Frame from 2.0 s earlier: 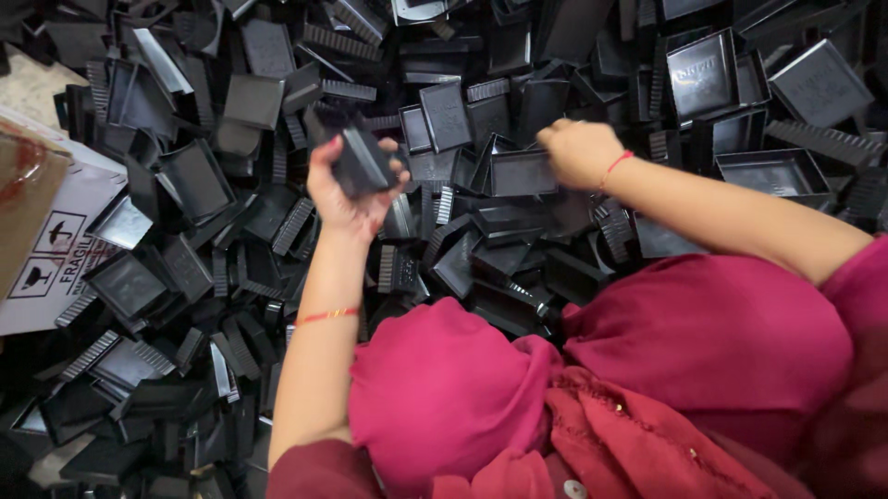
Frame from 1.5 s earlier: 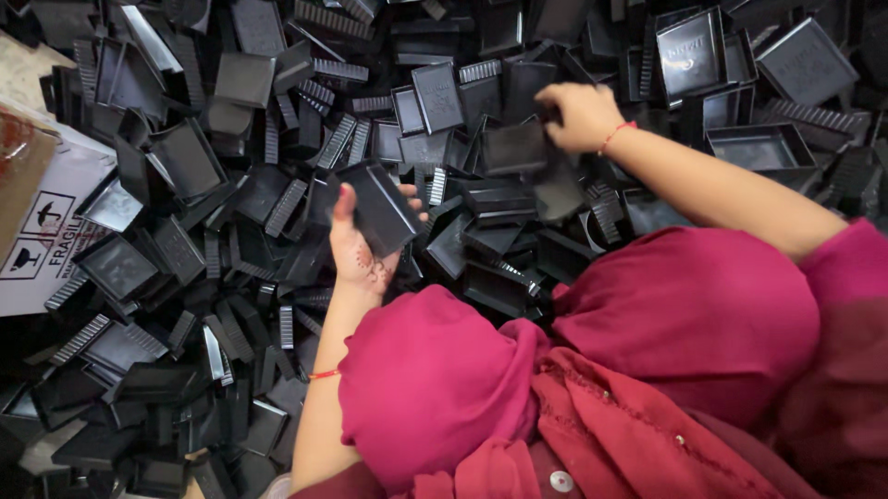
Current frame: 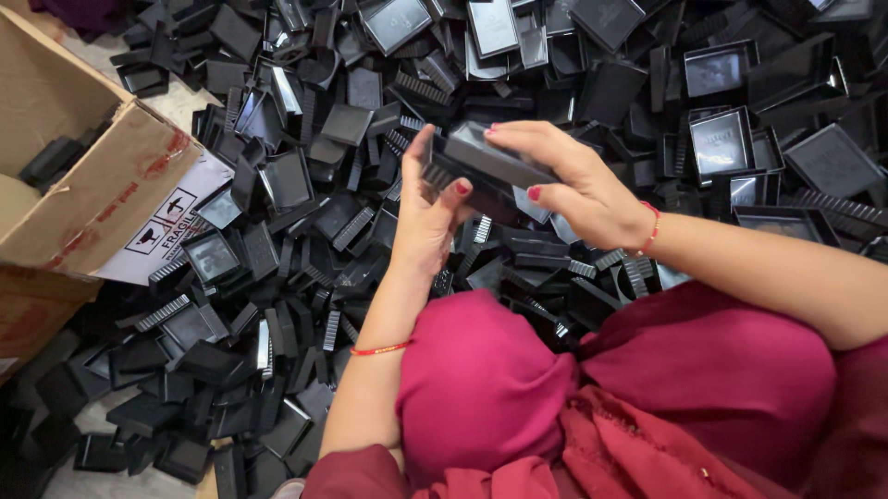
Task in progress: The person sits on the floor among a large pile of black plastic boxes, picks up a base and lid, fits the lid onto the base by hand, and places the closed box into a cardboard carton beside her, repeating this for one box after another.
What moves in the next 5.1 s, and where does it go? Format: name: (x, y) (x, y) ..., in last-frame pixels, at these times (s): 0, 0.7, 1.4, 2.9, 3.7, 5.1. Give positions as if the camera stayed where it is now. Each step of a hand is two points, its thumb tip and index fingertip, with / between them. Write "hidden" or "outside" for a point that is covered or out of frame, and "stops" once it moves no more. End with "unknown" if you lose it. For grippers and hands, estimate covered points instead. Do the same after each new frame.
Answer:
black plastic box base: (461, 182) (459, 199) (346, 207) hidden hidden hidden
black plastic box lid: (497, 157) (466, 177) (353, 193) hidden hidden hidden
black plastic box lid: (364, 89) (364, 89) (364, 89) (363, 92) (566, 167) (504, 142)
black plastic box base: hidden hidden hidden hidden (450, 140) (492, 160)
left hand: (465, 181)/(432, 131) (461, 199)/(436, 143) (324, 243)/(326, 208) (387, 124)/(385, 115) (461, 133)/(453, 117) (499, 159)/(484, 107)
right hand: (529, 199)/(489, 142) (490, 240)/(465, 175) (506, 252)/(470, 210) (517, 250)/(491, 221) (557, 172)/(550, 131) (529, 170)/(511, 120)

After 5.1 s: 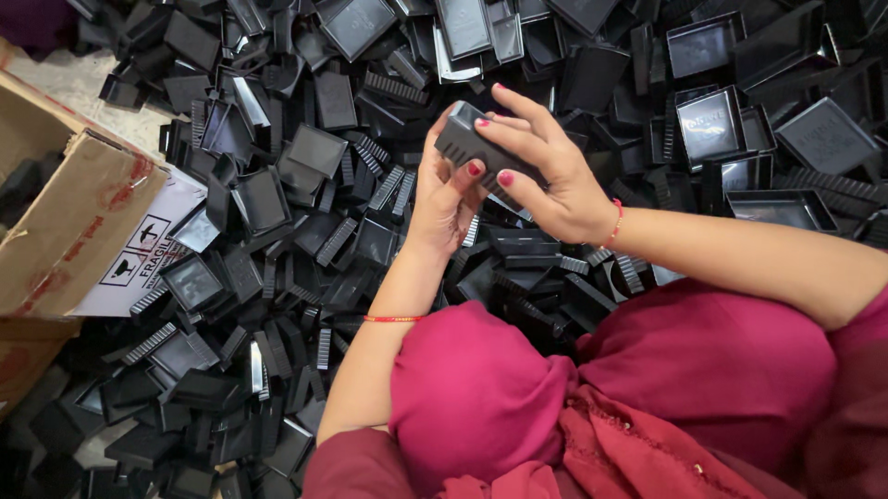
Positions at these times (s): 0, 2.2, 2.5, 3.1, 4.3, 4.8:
black plastic box lid: (481, 144) outside hidden hidden hidden hidden
black plastic box base: (472, 164) outside hidden hidden hidden hidden
black plastic box base: (316, 150) (316, 150) (316, 150) (332, 150) (500, 154) (503, 148)
black plastic box lid: hidden hidden hidden hidden (585, 121) (525, 126)
left hand: (476, 166)/(458, 108) (38, 196)/outside (357, 201)/(339, 185) (344, 163)/(330, 154) (485, 166)/(478, 131) (526, 158)/(476, 88)
right hand: (509, 177)/(484, 127) (513, 222)/(480, 195) (508, 232)/(478, 206) (514, 242)/(483, 208) (593, 109)/(575, 76) (536, 133)/(523, 75)

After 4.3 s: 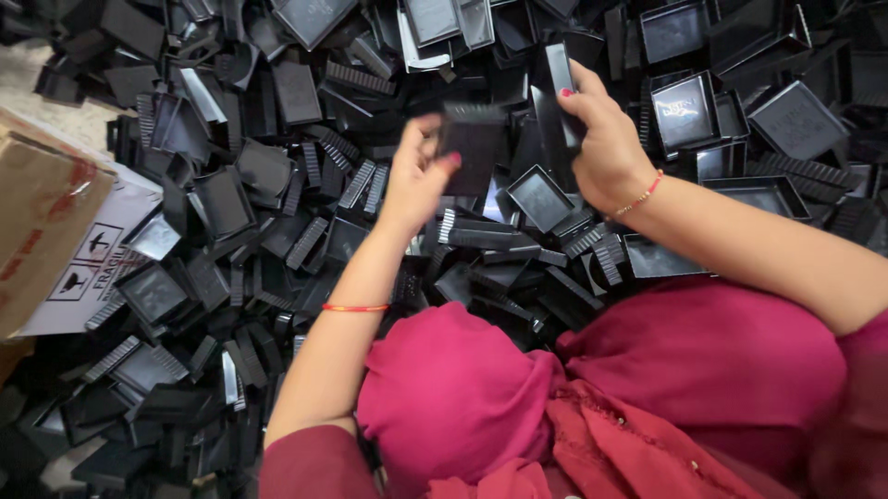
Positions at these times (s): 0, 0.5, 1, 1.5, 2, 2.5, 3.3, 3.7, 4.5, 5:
black plastic box base: (470, 150) (470, 145) (455, 160) (439, 166) (411, 218) hidden hidden hidden hidden hidden
black plastic box lid: (558, 111) (495, 119) (468, 145) (454, 153) (422, 200) hidden hidden hidden hidden hidden
black ribbed plastic box lid: hidden hidden hidden hidden hidden hidden (314, 157) (453, 137) (493, 129) (489, 133)
left hand: (457, 159)/(449, 122) (498, 152)/(443, 78) (425, 141)/(440, 90) (421, 152)/(419, 95) (410, 228)/(397, 199) (110, 212)/(64, 180) (341, 164)/(317, 143) (490, 194)/(483, 178) (294, 203)/(285, 198) (297, 189)/(287, 181)
right hand: (565, 98)/(546, 63) (506, 126)/(491, 64) (478, 169)/(454, 110) (468, 211)/(441, 134) (476, 210)/(444, 159) (485, 191)/(461, 161) (501, 204)/(473, 166) (503, 160)/(477, 135) (523, 127)/(496, 126) (512, 139)/(488, 124)

